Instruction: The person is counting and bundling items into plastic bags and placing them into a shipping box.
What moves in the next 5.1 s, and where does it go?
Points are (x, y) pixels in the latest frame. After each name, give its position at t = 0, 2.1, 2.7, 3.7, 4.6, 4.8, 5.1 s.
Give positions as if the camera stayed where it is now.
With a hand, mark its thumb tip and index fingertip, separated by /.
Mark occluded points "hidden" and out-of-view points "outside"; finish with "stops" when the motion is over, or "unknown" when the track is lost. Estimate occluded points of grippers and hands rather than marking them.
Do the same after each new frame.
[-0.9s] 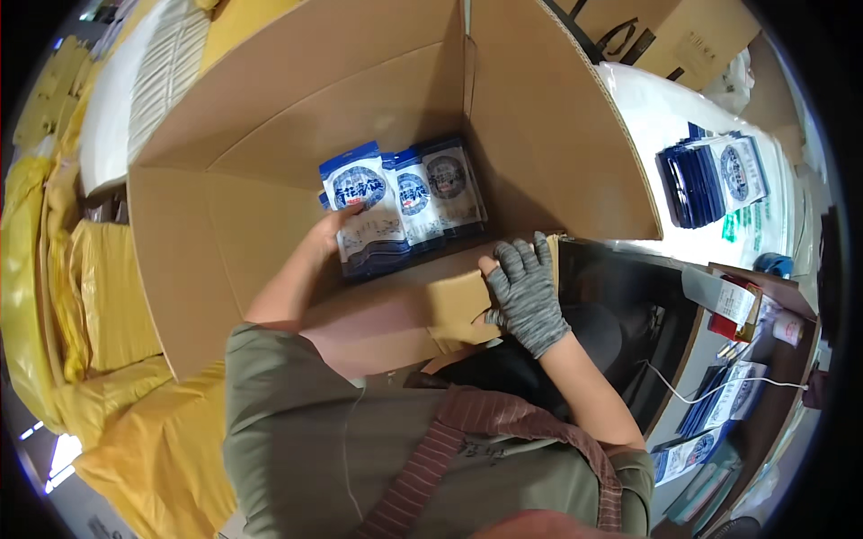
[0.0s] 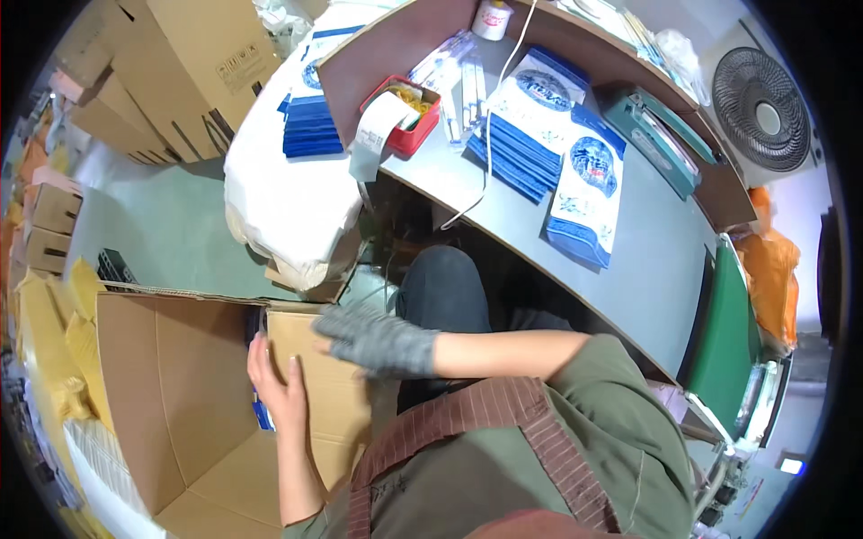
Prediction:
thick stack of blue-and-white printed bags: (314, 94) (341, 95) (346, 100) (311, 121) (579, 243) (591, 210) (686, 208)
left hand: (291, 359)/(266, 340) (328, 92)/(309, 102) (328, 80)/(321, 86) (294, 114)/(287, 108) (488, 239)/(455, 179) (562, 225)/(532, 178) (625, 236)/(600, 175)
right hand: (360, 373)/(320, 341) (618, 265)/(625, 243) (618, 271)/(620, 256) (614, 279)/(624, 251) (611, 278)/(525, 213) (619, 209)/(582, 184) (682, 216)/(663, 185)

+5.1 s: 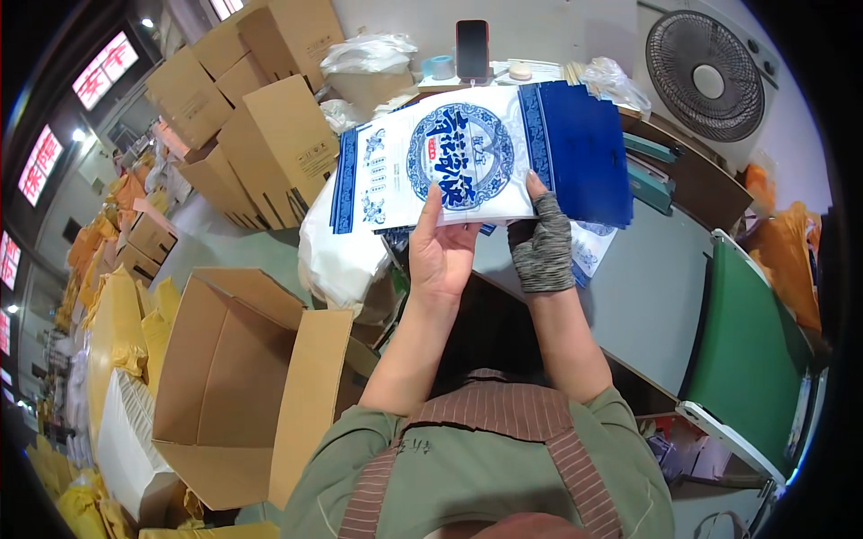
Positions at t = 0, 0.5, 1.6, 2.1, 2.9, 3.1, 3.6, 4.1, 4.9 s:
thick stack of blue-and-white printed bags: (479, 158) (439, 149) (569, 257) (533, 280) (508, 174) (514, 170) (516, 184) (507, 175) (491, 156)
left hand: (437, 190)/(437, 170) (445, 186)/(451, 163) (523, 266)/(531, 246) (488, 283)/(493, 273) (472, 163)/(466, 173) (466, 205)/(450, 213) (438, 238)/(430, 256) (453, 264)/(453, 278) (507, 262)/(521, 258)
right hand: (532, 177)/(519, 166) (556, 229)/(488, 207) (615, 270)/(601, 228) (588, 246)/(571, 236) (544, 153)/(537, 156) (538, 139)/(533, 143) (536, 152)/(537, 156) (529, 155)/(559, 154) (511, 278)/(511, 265)

